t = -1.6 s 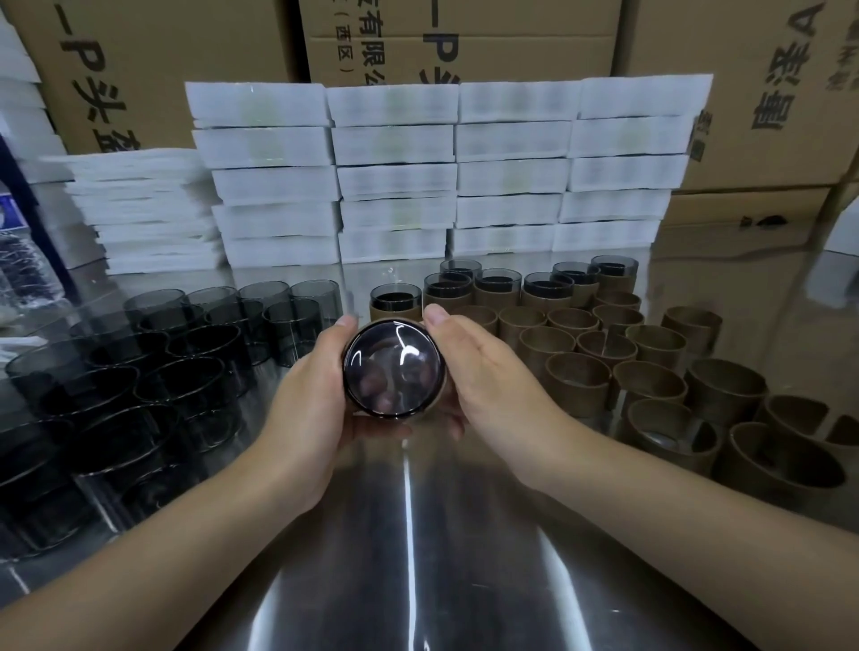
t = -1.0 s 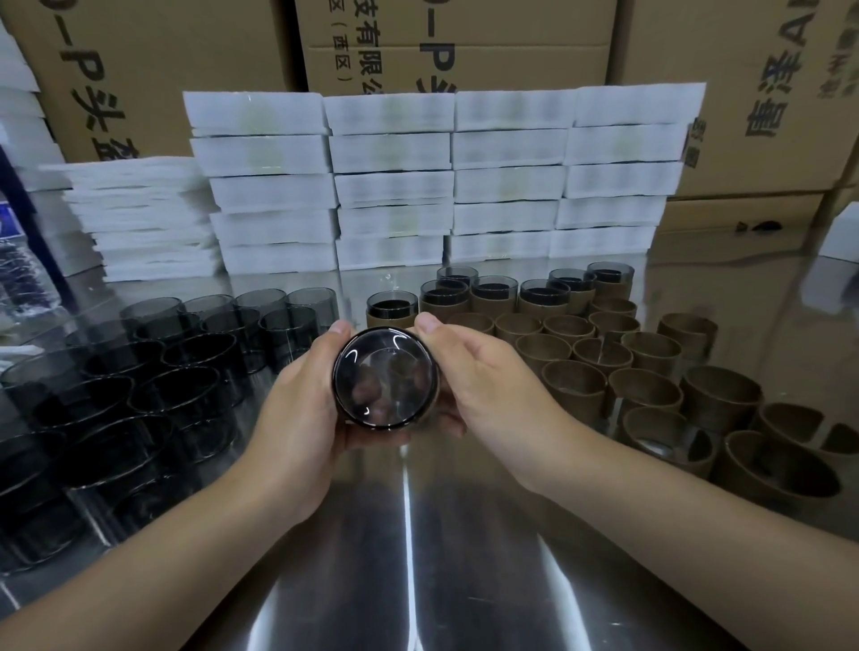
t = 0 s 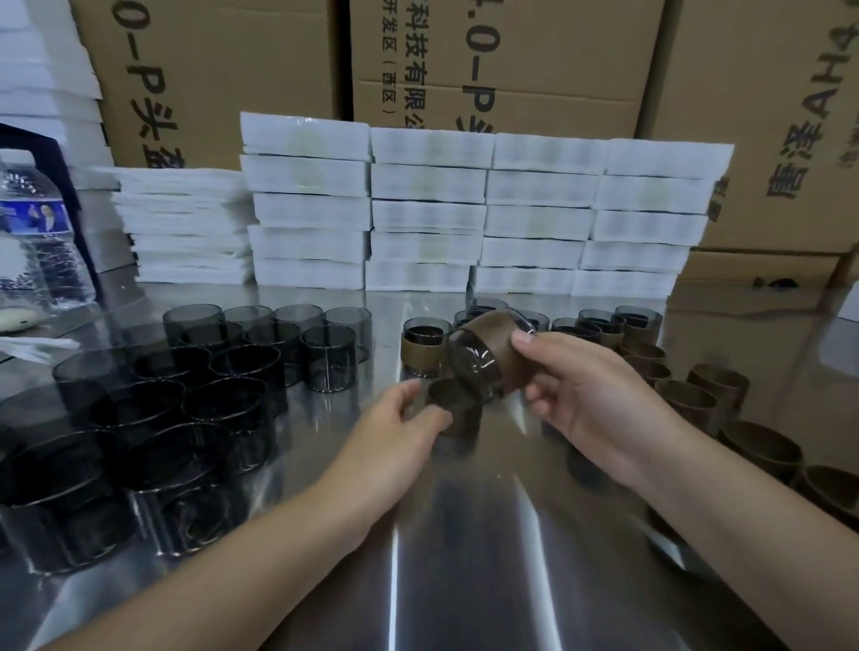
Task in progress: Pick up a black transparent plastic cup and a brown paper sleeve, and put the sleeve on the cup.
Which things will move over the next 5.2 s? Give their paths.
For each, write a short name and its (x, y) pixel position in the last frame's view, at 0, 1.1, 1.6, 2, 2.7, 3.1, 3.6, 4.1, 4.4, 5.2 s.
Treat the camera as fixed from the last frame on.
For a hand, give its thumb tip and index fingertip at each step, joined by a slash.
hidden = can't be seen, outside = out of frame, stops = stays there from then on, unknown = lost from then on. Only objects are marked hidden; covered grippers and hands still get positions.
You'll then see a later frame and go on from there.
black transparent plastic cup: (489, 356) (400, 369) hidden hidden (442, 342) stops
brown paper sleeve: (502, 349) (395, 381) hidden hidden (436, 353) stops
black transparent plastic cup: (329, 357) (329, 357) (329, 357) (366, 380) (465, 389) (475, 389) (476, 392) (492, 389) (499, 396) (521, 407)
left hand: (441, 401)/(434, 370) (468, 447)/(484, 443) (470, 446)/(480, 449) (493, 474)/(515, 479) (403, 357)/(451, 397) (439, 364)/(456, 385) (447, 375)/(468, 384) (478, 395)/(468, 387) (452, 392)/(483, 401) (468, 403)/(500, 421)
right hand: (515, 342)/(506, 348) (396, 362)/(396, 354) (366, 363)/(327, 316) (354, 386)/(359, 350) (467, 420)/(462, 409) (465, 429)/(472, 332) (463, 439)/(477, 334) (466, 430)/(485, 329) (462, 435)/(482, 341) (472, 427)/(509, 373)

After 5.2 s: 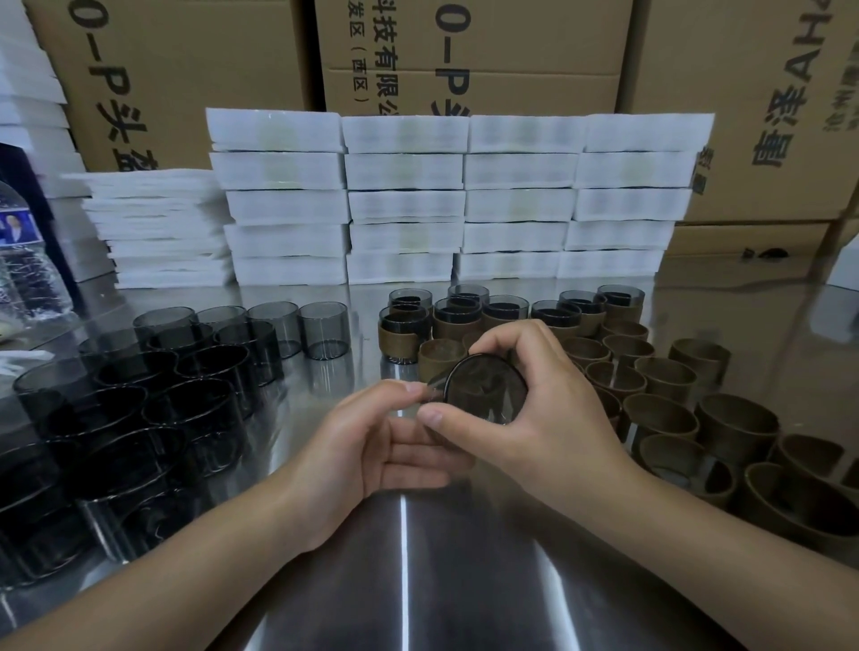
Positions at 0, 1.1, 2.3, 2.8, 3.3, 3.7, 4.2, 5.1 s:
black transparent plastic cup: (481, 393) (479, 410) (442, 366) (449, 367) (458, 371) (462, 369) (464, 387) (457, 398)
left hand: (424, 392)/(462, 408) (453, 421)/(451, 400) (404, 370)/(429, 352) (414, 377)/(437, 349) (417, 383)/(447, 352) (438, 419)/(438, 351) (441, 399)/(471, 394) (492, 450)/(459, 385)
right hand: (426, 416)/(470, 359) (483, 338)/(483, 353) (462, 382)/(441, 323) (437, 403)/(441, 322) (436, 403)/(455, 320) (447, 383)/(459, 314) (503, 345)/(453, 327) (435, 384)/(440, 375)

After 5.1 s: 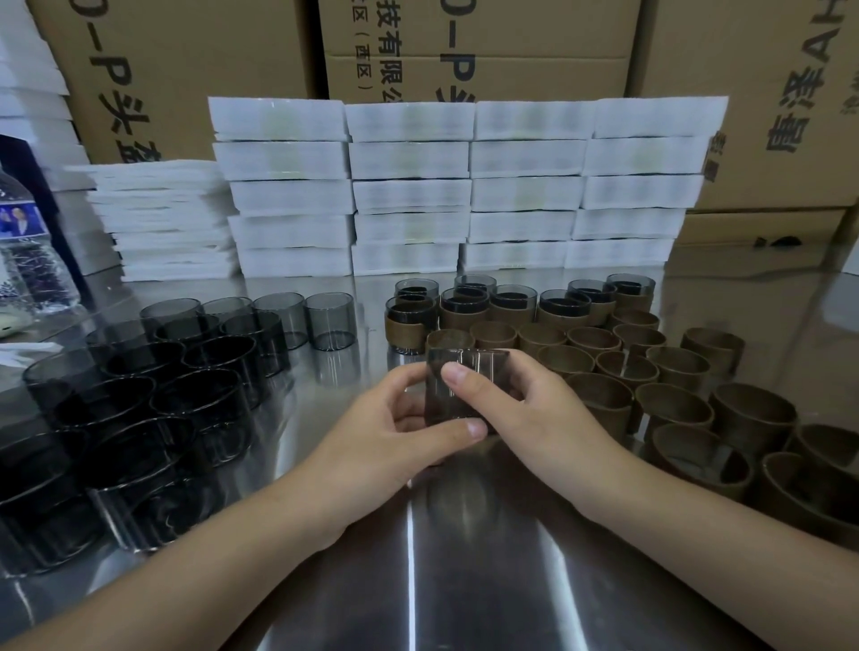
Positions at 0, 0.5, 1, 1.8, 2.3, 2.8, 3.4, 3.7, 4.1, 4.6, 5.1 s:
left hand: (503, 439)/(468, 374) (486, 426)/(470, 366) (468, 416)/(485, 360) (503, 461)/(484, 388) (491, 449)/(489, 381) (487, 440)/(497, 392) (492, 450)/(497, 394) (499, 456)/(487, 393) (510, 455)/(483, 383) (486, 440)/(470, 370) (483, 425)/(476, 357)
right hand: (445, 372)/(449, 364) (466, 359)/(448, 369) (489, 329)/(452, 363) (443, 386)/(465, 357) (457, 372)/(468, 360) (460, 339)/(435, 385) (471, 343)/(425, 389) (448, 367)/(439, 383) (443, 380)/(472, 356) (456, 374)/(480, 351) (490, 319)/(443, 368)

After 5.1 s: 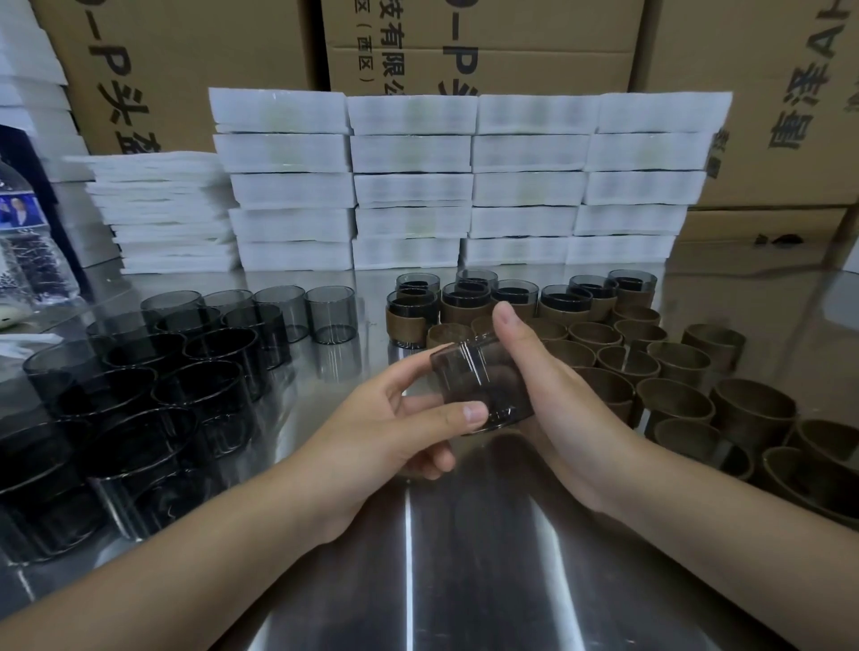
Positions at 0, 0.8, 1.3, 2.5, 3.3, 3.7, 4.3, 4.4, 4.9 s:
black transparent plastic cup: (482, 384) (459, 359) (471, 359) (489, 375) (482, 381) (473, 383) (439, 395) (425, 387) (400, 373)
left hand: (485, 418)/(478, 351) (427, 335)/(476, 387) (431, 337)/(474, 400) (453, 350)/(489, 426) (453, 352)/(494, 417) (443, 349)/(488, 384) (464, 379)/(457, 372) (440, 358)/(438, 362) (399, 335)/(414, 357)
right hand: (493, 312)/(445, 362) (441, 385)/(459, 310) (448, 394)/(455, 308) (471, 348)/(462, 324) (495, 332)/(466, 315) (496, 328)/(459, 342) (473, 353)/(457, 372) (473, 359)/(456, 336) (471, 394)/(460, 335)

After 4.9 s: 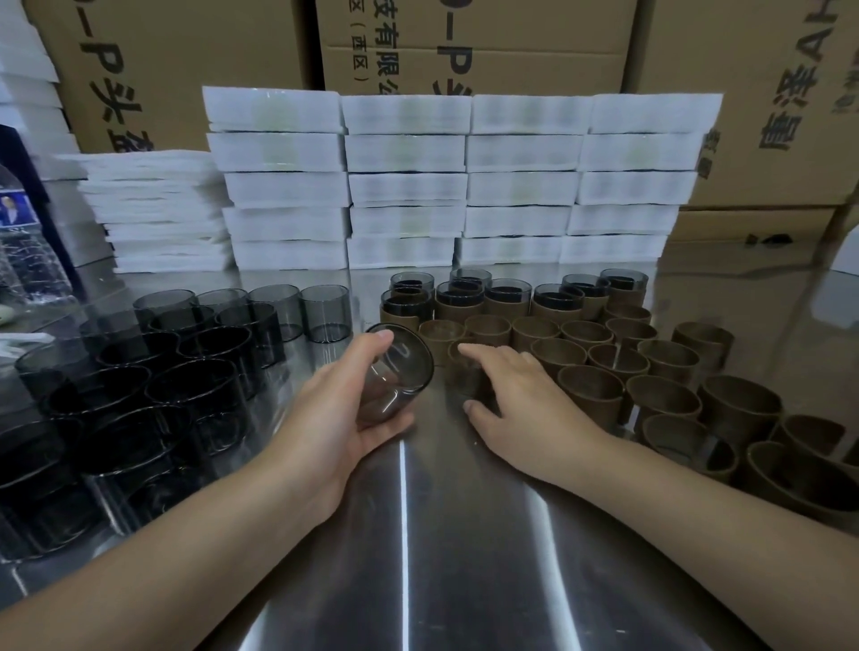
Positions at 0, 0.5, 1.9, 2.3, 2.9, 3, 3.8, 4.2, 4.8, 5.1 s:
black transparent plastic cup: (393, 370) (394, 375) (412, 392) (402, 364) (434, 359) (432, 360) (444, 359) (436, 362) stops
brown paper sleeve: (472, 372) (456, 334) (444, 356) (453, 363) (433, 313) (434, 311) (443, 309) (433, 414) stops
left hand: (391, 333)/(407, 355) (391, 327)/(405, 335) (442, 361)/(441, 345) (429, 381)/(424, 330) (420, 354)/(446, 332) (414, 336)/(451, 335) (398, 303)/(459, 321) (389, 314)/(462, 337) (392, 315)/(454, 335) (430, 328)/(457, 328)
right hand: (464, 391)/(453, 333) (458, 355)/(473, 368) (423, 401)/(449, 299) (447, 379)/(445, 319) (465, 346)/(446, 334) (464, 321)/(430, 353) (490, 306)/(432, 338) (475, 317)/(422, 358) (461, 313)/(414, 357) (459, 331)/(413, 352)

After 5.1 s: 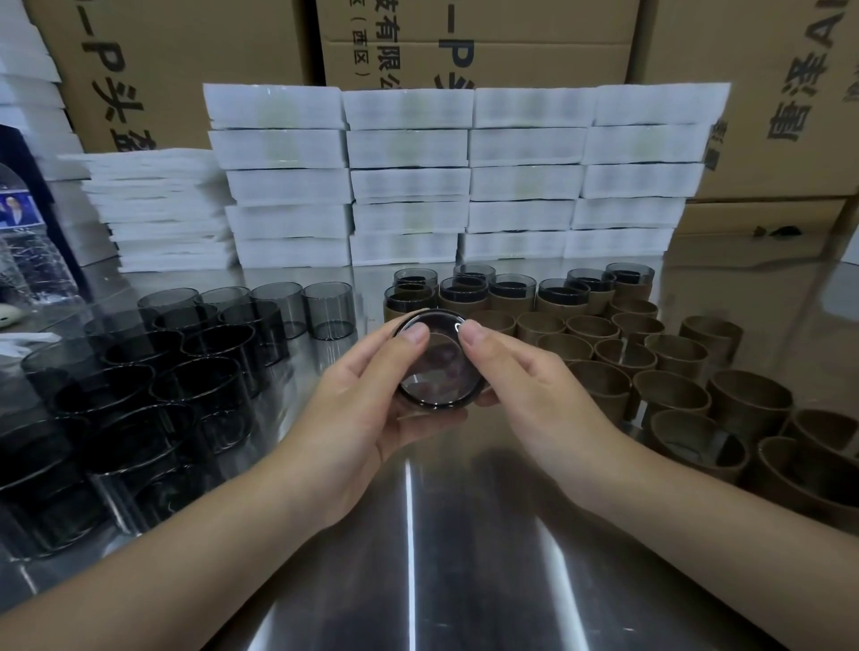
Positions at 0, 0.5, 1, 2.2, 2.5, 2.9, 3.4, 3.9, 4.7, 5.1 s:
black transparent plastic cup: (438, 360) (437, 362) (437, 363) (416, 317) (369, 338) (390, 338) hidden hidden (388, 318) (388, 318)
brown paper sleeve: (435, 409) (435, 411) (435, 412) (400, 333) (362, 356) (384, 351) hidden hidden hidden hidden
black transparent plastic cup: (329, 310) (329, 310) (329, 310) (329, 310) (329, 310) (329, 310) (318, 321) (306, 332) (425, 354) (430, 356)
left hand: (434, 324)/(462, 324) (434, 327)/(459, 325) (427, 332)/(455, 323) (487, 440)/(496, 454) (474, 439)/(488, 456) (476, 437)/(502, 443) unknown
right hand: (464, 327)/(417, 348) (464, 331)/(420, 342) (465, 334)/(424, 335) (424, 341)/(426, 328) (378, 345)/(375, 333) (395, 335)/(397, 318) (304, 331)/(305, 283) (318, 320)/(313, 317) (431, 395)/(411, 360) (435, 393)/(444, 289)

